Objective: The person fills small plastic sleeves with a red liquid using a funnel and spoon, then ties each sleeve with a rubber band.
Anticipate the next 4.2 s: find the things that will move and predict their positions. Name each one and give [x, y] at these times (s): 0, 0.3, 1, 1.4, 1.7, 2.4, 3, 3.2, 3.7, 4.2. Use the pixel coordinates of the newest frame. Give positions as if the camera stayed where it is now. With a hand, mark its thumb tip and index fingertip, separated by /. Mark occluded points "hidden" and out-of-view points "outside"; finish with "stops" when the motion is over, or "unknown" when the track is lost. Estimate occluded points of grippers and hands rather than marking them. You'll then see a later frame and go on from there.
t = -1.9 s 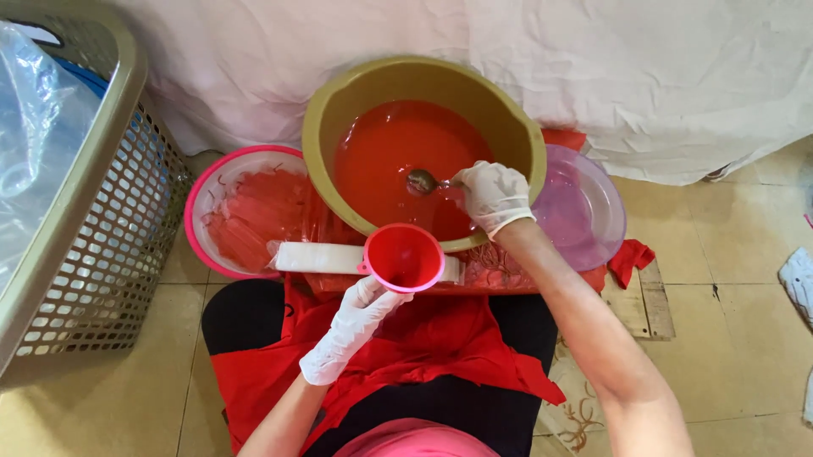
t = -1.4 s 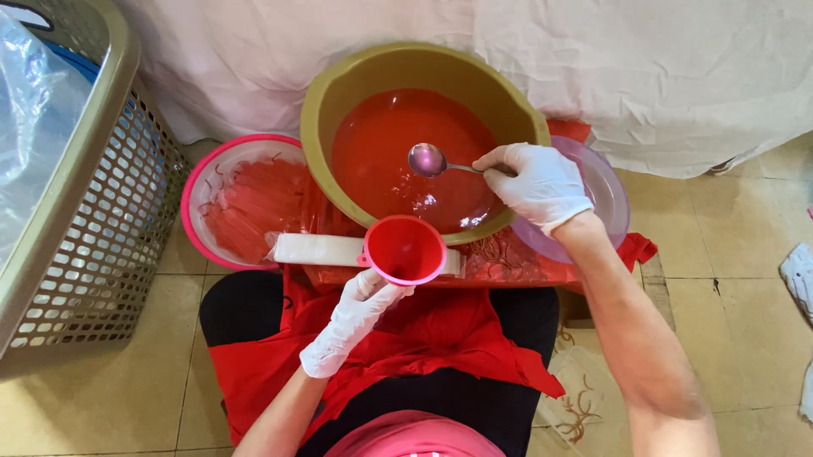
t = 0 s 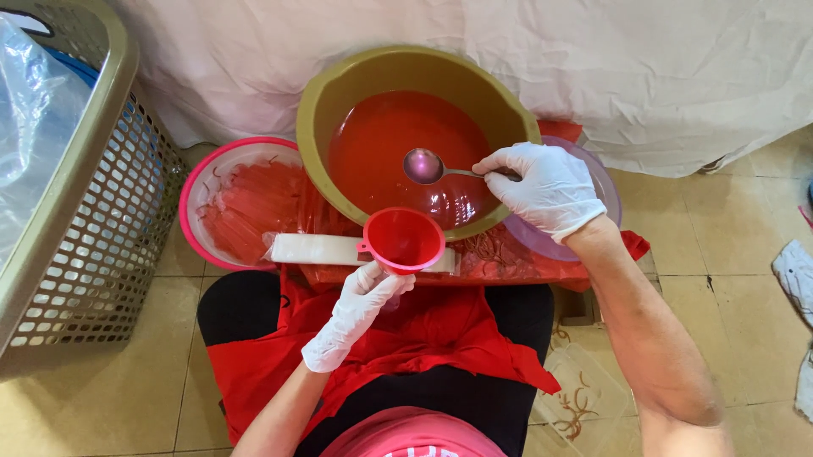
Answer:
metal spoon: [452, 171] [454, 173] [451, 219] [445, 169] [432, 178] [453, 198] [444, 169] [437, 178] [446, 166] [453, 215]
right hand: [491, 178]/[477, 171] [495, 179]/[480, 172] [490, 216]/[469, 214] [473, 172]/[462, 166] [458, 180]/[448, 178] [494, 201]/[474, 193] [473, 172]/[463, 167] [463, 179]/[453, 178] [477, 172]/[466, 166] [494, 212]/[473, 206]

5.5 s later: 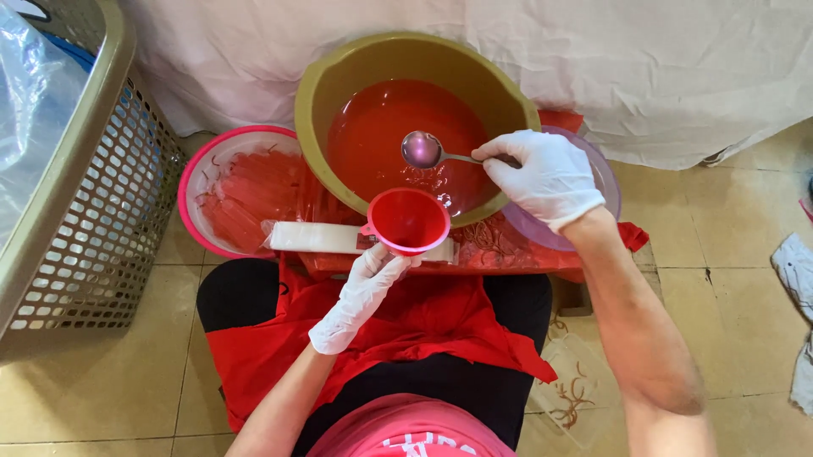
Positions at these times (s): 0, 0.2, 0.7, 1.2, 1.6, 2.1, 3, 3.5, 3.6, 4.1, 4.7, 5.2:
red plastic funnel: [409, 221] [408, 219] [407, 217] [407, 223] [409, 224] [411, 222] [418, 234] [415, 247] [415, 247] [412, 245] [414, 233] [415, 228]
metal spoon: [452, 156] [454, 177] [452, 155] [438, 173] [446, 157] [457, 158] [432, 147] [426, 168] [426, 168] [426, 168] [453, 165] [465, 208]
right hand: [490, 163]/[475, 155] [499, 182]/[478, 173] [483, 162]/[471, 156] [461, 173]/[452, 174] [477, 163]/[465, 158] [494, 168]/[484, 159] [460, 159]/[452, 151] [452, 173]/[442, 168] [453, 173]/[442, 170] [452, 172]/[442, 169] [488, 172]/[477, 165] [510, 211]/[493, 204]

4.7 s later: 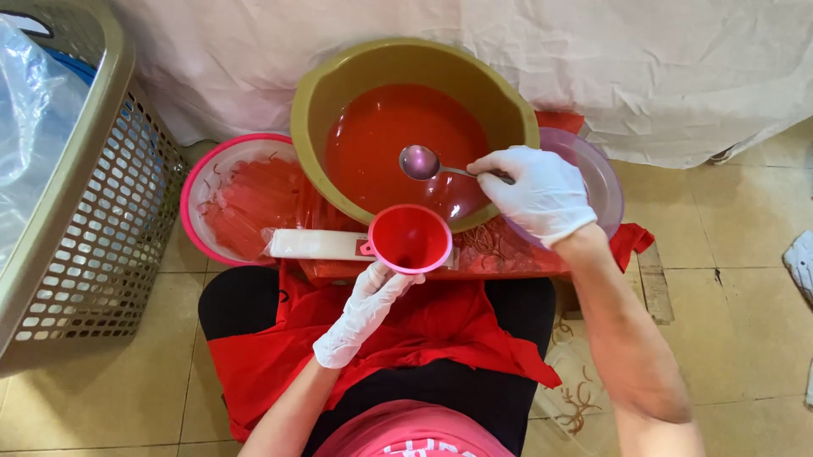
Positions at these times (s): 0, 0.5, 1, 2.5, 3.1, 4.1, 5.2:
metal spoon: [447, 170] [457, 214] [437, 170] [466, 206] [464, 211] [431, 165] [463, 203]
left hand: [410, 273]/[417, 264] [415, 266]/[423, 259] [411, 270]/[418, 261] [416, 269]/[424, 260] [407, 268]/[413, 244] [406, 275]/[412, 264] [413, 272]/[420, 260]
right hand: [482, 176]/[471, 169] [503, 217]/[485, 209] [466, 174]/[454, 168] [509, 215]/[495, 204] [515, 208]/[503, 206] [457, 168]/[449, 163] [500, 215]/[489, 205]

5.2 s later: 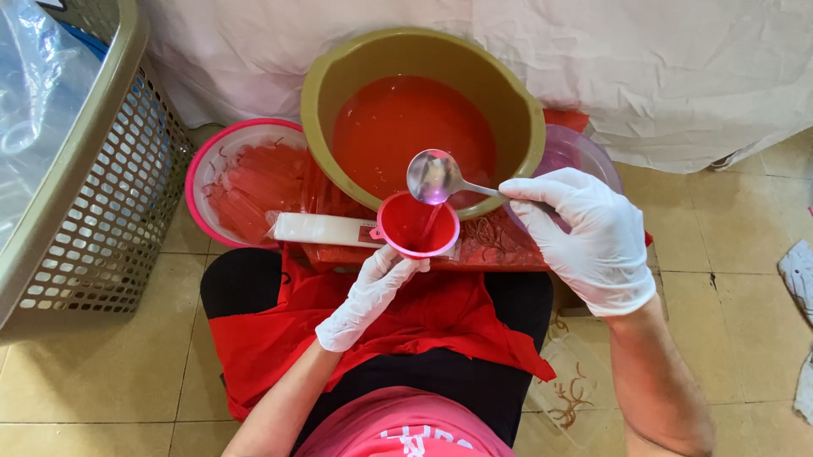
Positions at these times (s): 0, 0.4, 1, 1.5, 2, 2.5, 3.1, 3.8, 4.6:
metal spoon: [474, 188] [478, 195] [435, 150] [433, 154] [450, 154] [471, 183] [466, 161] [434, 160] [453, 157]
right hand: [510, 201]/[500, 190] [521, 205]/[514, 199] [463, 157]/[455, 151] [458, 158]/[452, 153] [487, 163]/[477, 153] [510, 191]/[502, 185] [497, 176]/[489, 166] [459, 159]/[449, 160] [495, 167]/[480, 155]

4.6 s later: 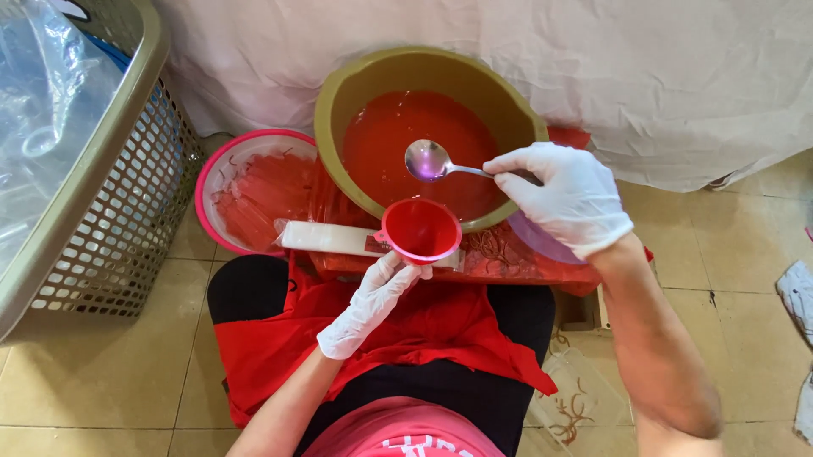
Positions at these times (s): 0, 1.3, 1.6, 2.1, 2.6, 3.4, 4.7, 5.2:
red plastic funnel: [422, 230] [415, 197] [434, 223] [459, 222] [573, 175] [585, 203] stops
metal spoon: [461, 169] [614, 152] [564, 212] [604, 199] stops
narrow plastic sleeve with red liquid: hidden [400, 268] [416, 271] [444, 274] [425, 281] [451, 263] [464, 280] [456, 270]
left hand: [417, 266]/[426, 262] [409, 243]/[421, 232] [421, 264]/[434, 261] [441, 262]/[453, 266] [430, 257]/[447, 252] [456, 255]/[468, 254] [468, 273]/[485, 262] [446, 248]/[476, 248]
right hand: [501, 179]/[487, 168] [608, 197]/[614, 178] [573, 235]/[569, 221] [479, 272]/[487, 233] [579, 217]/[594, 204] [506, 257]/[505, 236] [468, 261]/[470, 269] [474, 257]/[470, 253]

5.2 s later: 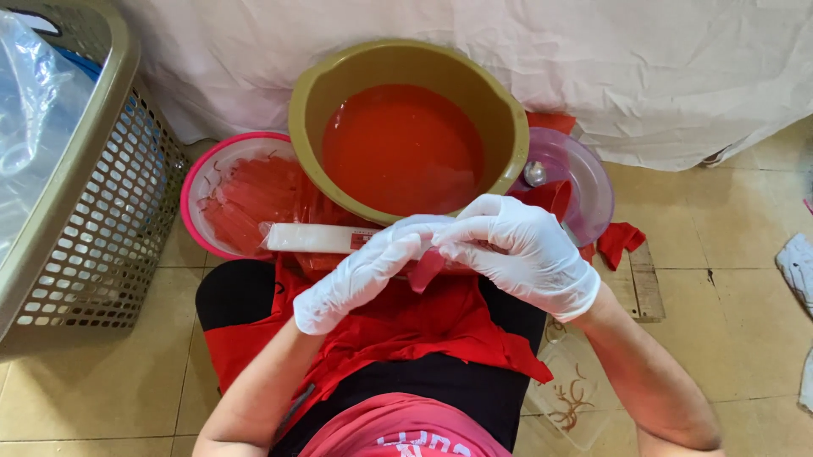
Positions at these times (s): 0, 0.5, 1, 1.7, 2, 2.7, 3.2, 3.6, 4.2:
narrow plastic sleeve with red liquid: [427, 264] [426, 276] [434, 226] [437, 186] [448, 193] [442, 196] [430, 201] stops
left hand: [416, 243]/[448, 241] [447, 260]/[458, 264] [459, 213]/[467, 234] [437, 124]/[461, 138] [446, 135]/[470, 147] [435, 141]/[456, 149] [420, 147]/[440, 150] [411, 151]/[430, 153] [409, 153]/[427, 156]
right hand: [445, 250]/[440, 247] [442, 254]/[430, 246] [486, 237]/[503, 185] [431, 244]/[466, 214] [457, 243]/[458, 221] [460, 247]/[464, 222] [439, 253]/[457, 225] [439, 251]/[451, 224] [444, 248]/[453, 222]

